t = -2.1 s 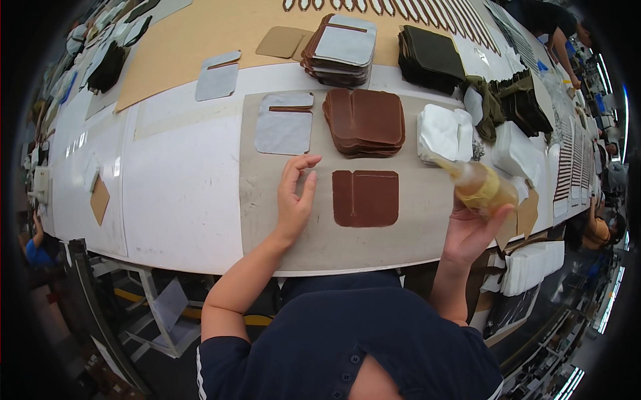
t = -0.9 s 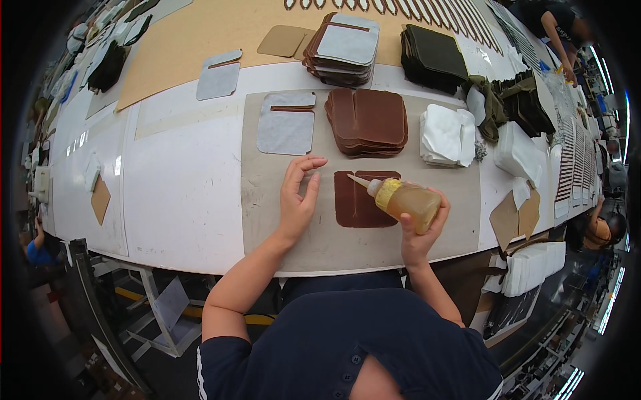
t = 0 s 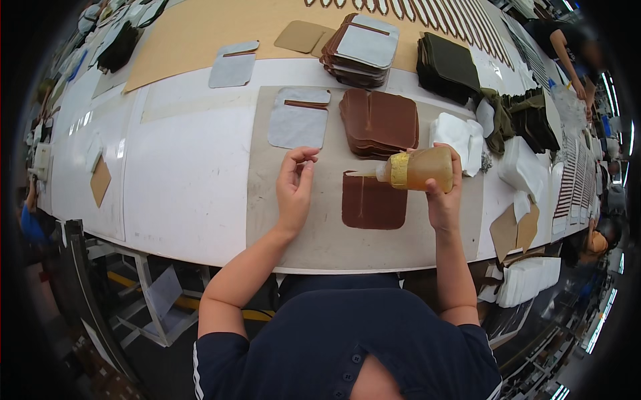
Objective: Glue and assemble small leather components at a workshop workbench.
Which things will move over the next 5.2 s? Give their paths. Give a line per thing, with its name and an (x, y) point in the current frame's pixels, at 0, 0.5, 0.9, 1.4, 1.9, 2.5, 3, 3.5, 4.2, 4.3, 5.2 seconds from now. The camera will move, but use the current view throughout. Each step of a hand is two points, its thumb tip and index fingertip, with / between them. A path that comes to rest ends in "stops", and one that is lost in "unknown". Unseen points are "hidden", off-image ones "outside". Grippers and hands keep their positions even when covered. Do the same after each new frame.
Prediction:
squeeze bottle of amber glue: (418, 170) (408, 167) (407, 172) (404, 194) (457, 176) (422, 168) (420, 178) (418, 194) (445, 175) (437, 173) (427, 175)
right hand: (424, 179)/(437, 143) (411, 177)/(425, 140) (412, 182)/(421, 146) (410, 206)/(414, 164) (490, 182)/(457, 156) (430, 175)/(438, 144) (428, 184)/(435, 151) (429, 203)/(431, 167) (477, 183)/(457, 154) (457, 181)/(452, 151) (440, 181)/(439, 150)

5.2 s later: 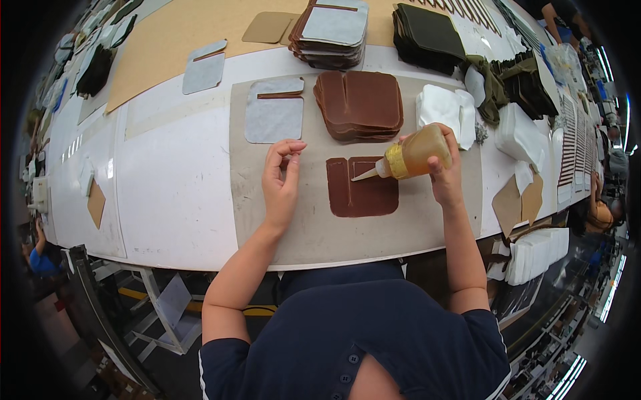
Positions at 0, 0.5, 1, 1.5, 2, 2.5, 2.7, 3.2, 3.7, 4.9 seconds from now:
squeeze bottle of amber glue: (416, 154) (415, 174) (457, 209) (412, 239) (401, 238) (468, 169) (461, 159) (457, 155) (457, 175) (442, 243)
right hand: (430, 159)/(428, 126) (431, 183)/(423, 145) (484, 217)/(454, 183) (406, 261)/(442, 227) (394, 261)/(428, 223) (499, 181)/(483, 149) (481, 167)/(478, 138) (467, 161)/(471, 134) (469, 181)/(469, 149) (439, 256)/(467, 235)

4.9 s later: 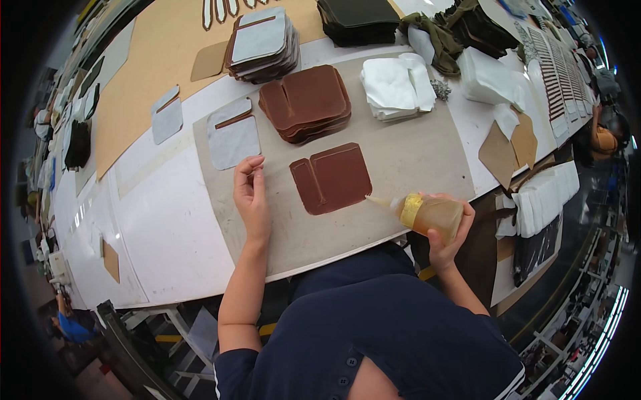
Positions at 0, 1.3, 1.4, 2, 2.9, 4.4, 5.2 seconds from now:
squeeze bottle of amber glue: (429, 214) (377, 194) (383, 183) (477, 128) (471, 126) stops
stack of white slotted lining pieces: (398, 87) (398, 87) (398, 87) (398, 87) (398, 87) (405, 57) (393, 72)
left hand: (259, 170)/(263, 159) (265, 168)/(268, 160) (264, 168)/(268, 159) (265, 170)/(268, 162) (280, 154)/(284, 143) (386, 80)/(390, 49) (371, 90)/(383, 83)
right hand: (429, 229)/(457, 199) (379, 228)/(398, 175) (393, 209)/(403, 161) (483, 130)/(462, 113) (389, 100)/(393, 99) (447, 81)/(467, 60) (413, 86)/(411, 76)

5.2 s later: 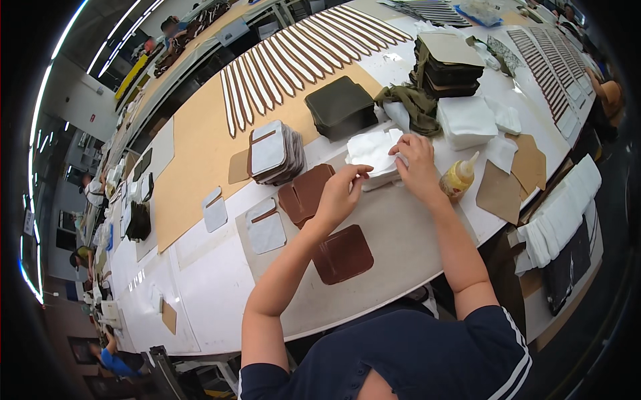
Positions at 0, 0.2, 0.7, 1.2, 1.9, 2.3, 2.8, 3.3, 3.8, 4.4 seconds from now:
stack of white slotted lining pieces: (376, 156) (380, 156) (380, 156) (380, 156) (380, 156) (380, 156) (380, 156) (380, 156) (381, 152) (373, 127)
single thin white lining piece: (374, 149) (374, 151) (364, 160) (352, 168) (330, 207) (342, 208) (349, 207) (392, 221) (407, 220) (406, 221)
left hand: (362, 176)/(371, 167) (377, 168)/(391, 174) (351, 161)/(359, 156) (340, 171)/(348, 162) (325, 218)/(325, 207) (337, 209)/(329, 192) (342, 216)/(350, 199) (381, 205)/(378, 192) (388, 193)/(390, 165) (360, 154)/(352, 139)
right hand: (401, 160)/(396, 151) (400, 155)/(398, 148) (408, 159)/(397, 148) (381, 180)/(369, 192) (365, 204)/(366, 199) (376, 190)/(371, 182) (356, 204)/(350, 181) (409, 187)/(400, 180) (412, 225)/(413, 202) (410, 223)/(410, 204)

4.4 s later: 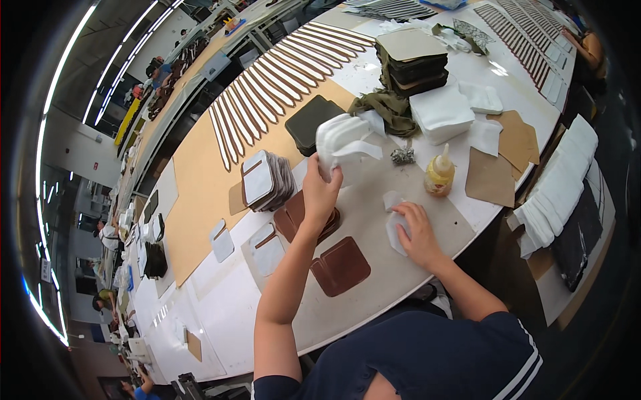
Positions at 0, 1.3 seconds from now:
stack of white slotted lining pieces: (346, 141) (360, 177)
left hand: (340, 169)/(331, 156) (381, 227)/(401, 226)

